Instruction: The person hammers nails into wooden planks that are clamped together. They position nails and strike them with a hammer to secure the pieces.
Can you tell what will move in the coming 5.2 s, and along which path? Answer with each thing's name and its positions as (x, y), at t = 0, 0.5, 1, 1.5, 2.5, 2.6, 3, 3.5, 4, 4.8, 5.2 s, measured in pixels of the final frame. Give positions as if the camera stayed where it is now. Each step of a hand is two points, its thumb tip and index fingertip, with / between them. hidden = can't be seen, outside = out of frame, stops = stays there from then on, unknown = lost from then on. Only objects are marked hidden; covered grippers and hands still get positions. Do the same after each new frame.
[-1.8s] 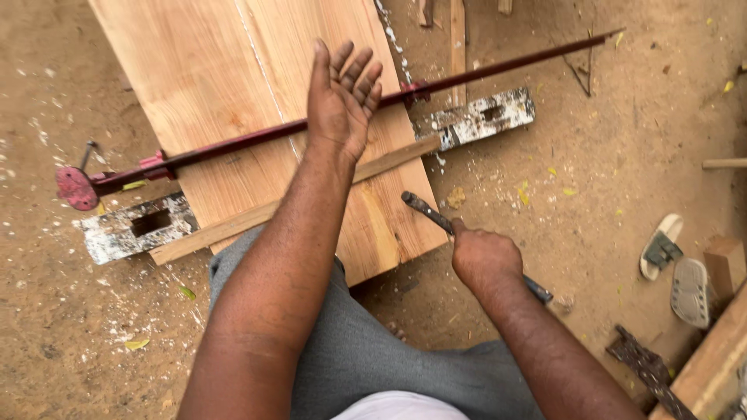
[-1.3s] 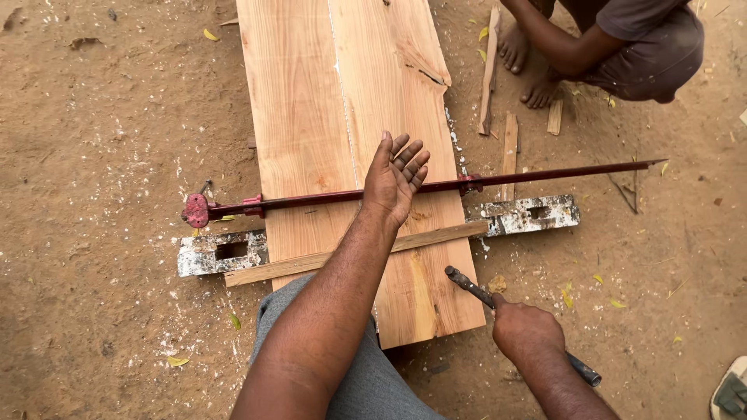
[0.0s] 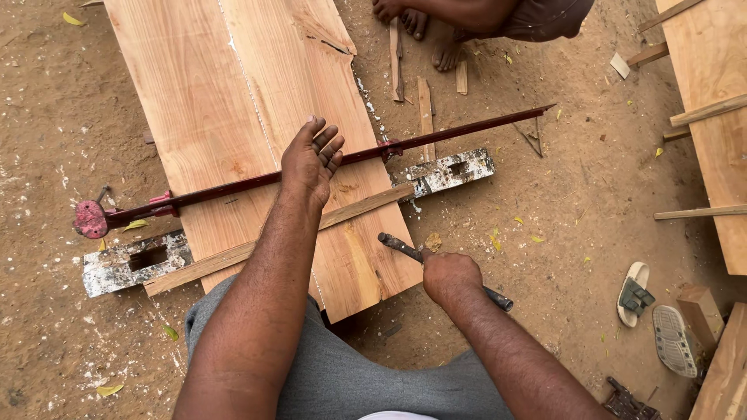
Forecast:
bunch of nails: hidden hidden hidden hidden hidden hidden (328, 109) (345, 143) (335, 169) stops
left hand: (312, 120)/(323, 123) (313, 126)/(320, 127) (314, 129)/(320, 130) (307, 129)/(313, 130) (306, 126)/(316, 128) (302, 124)/(319, 126) (323, 113)/(351, 111) (328, 114)/(351, 113) (330, 149)/(345, 136) (333, 144)/(340, 125) (343, 143)/(349, 133)

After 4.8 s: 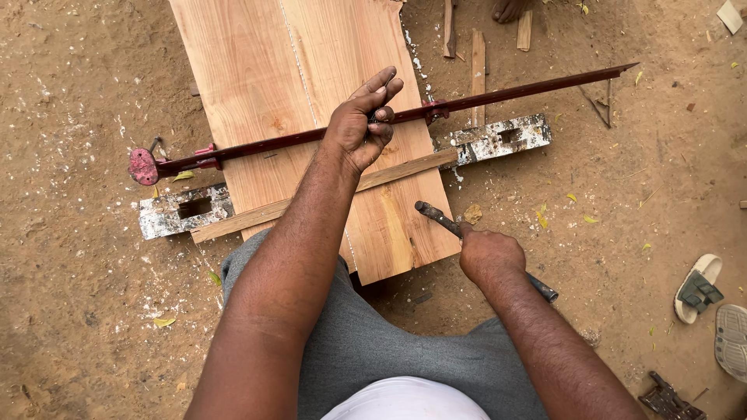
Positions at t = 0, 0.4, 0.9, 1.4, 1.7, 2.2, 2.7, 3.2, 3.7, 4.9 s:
dark metal hammer: (476, 243) (475, 242) (473, 252) (471, 244) (469, 245) (455, 226) (450, 229) (443, 211) (450, 216) (434, 208)
bunch of nails: (373, 119) (377, 122) (370, 126) (374, 127) (358, 120) (352, 146) (402, 162) hidden hidden (311, 121)
left hand: (380, 93)/(389, 73) (390, 93)/(398, 82) (380, 101)/(392, 77) (387, 98)/(393, 78) (362, 85)/(365, 85) (357, 119)/(361, 113) (410, 163)/(404, 163) (412, 170)/(408, 167) (411, 173)/(407, 174) (301, 84)/(323, 77)
right hand: (474, 248)/(470, 223) (474, 248)/(468, 225) (464, 253)/(466, 229) (468, 248)/(463, 230) (470, 251)/(470, 232) (455, 239)/(454, 221) (452, 236)/(446, 228) (445, 222)/(443, 211) (448, 221)/(450, 208) (435, 209)/(429, 210)

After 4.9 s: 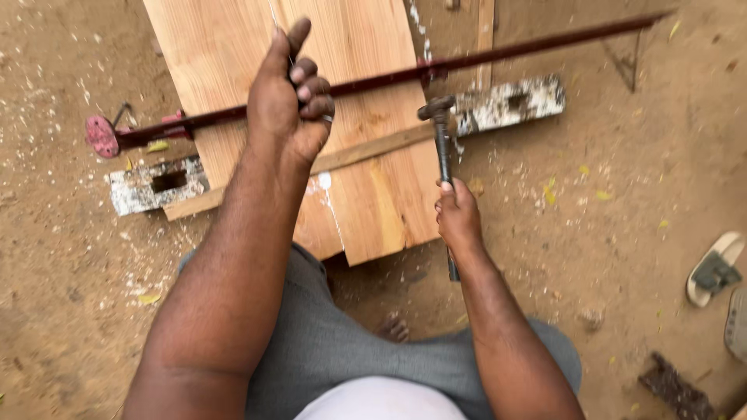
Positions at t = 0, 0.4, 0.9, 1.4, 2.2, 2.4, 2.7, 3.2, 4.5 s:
dark metal hammer: (446, 177) (441, 186) (455, 199) (462, 226) (471, 248) (471, 254) (477, 244) (484, 235) (483, 227)
bunch of nails: (294, 79) (285, 85) (266, 81) (410, 75) (364, 59) (351, 55) (374, 75) hidden hidden
left hand: (275, 30)/(306, 18) (267, 38)/(295, 23) (245, 30)/(273, 14) (404, 47)/(421, 29) (407, 55)/(424, 51) (357, 19)/outside (375, 44)/(397, 34) (299, 16)/(308, 5) (306, 12)/outside
right hand: (447, 180)/(440, 178) (439, 187)/(441, 194) (442, 201)/(450, 201) (462, 239)/(473, 237) (480, 260)/(486, 243) (500, 267)/(493, 253) (505, 259)/(494, 244) (506, 254)/(503, 239) (508, 241)/(505, 212)

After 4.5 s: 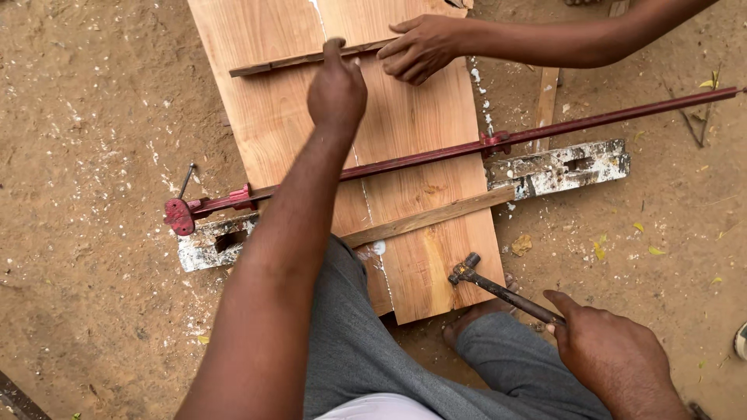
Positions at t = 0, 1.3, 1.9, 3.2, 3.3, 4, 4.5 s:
dark metal hammer: (532, 309) (533, 303) (530, 323) (440, 166) (424, 135) (393, 94) (395, 86)
left hand: (354, 66)/(337, 46) (342, 62)/(338, 44) (388, 165)/(397, 158) (356, 42)/(347, 42) (356, 40)/(346, 40) (361, 48)/(351, 46) (360, 51)/(350, 48)
right hand: (560, 331)/(555, 294) (560, 325)/(556, 288) (547, 340)/(546, 308) (446, 189)/(438, 187) (431, 163)/(424, 160) (399, 118)/(396, 119) (399, 115)/(394, 112)

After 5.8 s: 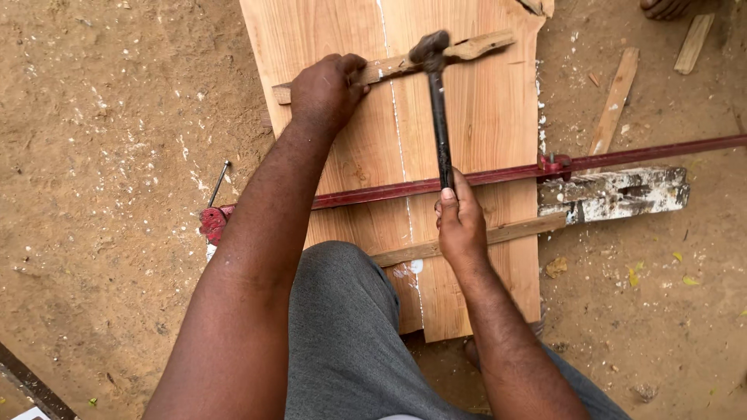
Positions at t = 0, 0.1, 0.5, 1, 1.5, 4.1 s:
dark metal hammer: (442, 140) (451, 126) (451, 109) (499, 91) (520, 133) (520, 225)
left hand: (367, 90)/(361, 66) (365, 88)/(358, 65) (364, 86)/(357, 63) (364, 85)/(358, 63) (361, 83)/(355, 60) (509, 232)/(507, 236)
right hand: (450, 183)/(453, 162) (454, 180)/(459, 156) (463, 172)/(469, 141) (495, 176)/(500, 136) (477, 181)/(480, 151) (535, 251)/(544, 224)

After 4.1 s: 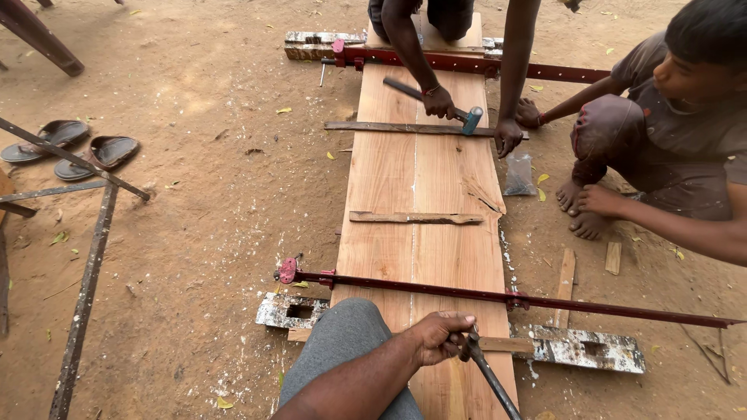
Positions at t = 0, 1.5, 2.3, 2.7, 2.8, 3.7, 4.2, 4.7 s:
dark metal hammer: (493, 380) (423, 216) (423, 186) (427, 209) (418, 176) (530, 296) (525, 388) (513, 358)
bunch of nails: hidden hidden (373, 227) (413, 276) (418, 270) (428, 294) (422, 296) hidden
left hand: (471, 316)/(471, 321) (401, 205)/(398, 202) (360, 216)/(369, 216) (412, 253)/(423, 252) (417, 253)/(428, 254) (437, 278)/(445, 279) (431, 285)/(438, 281) (421, 233)/(421, 237)
right hand: (505, 401)/(512, 387) (437, 237)/(442, 232) (440, 213)/(442, 203) (445, 221)/(450, 216) (438, 200)/(441, 193) (532, 337)/(524, 324) outside/(531, 414) (523, 389)/(521, 387)

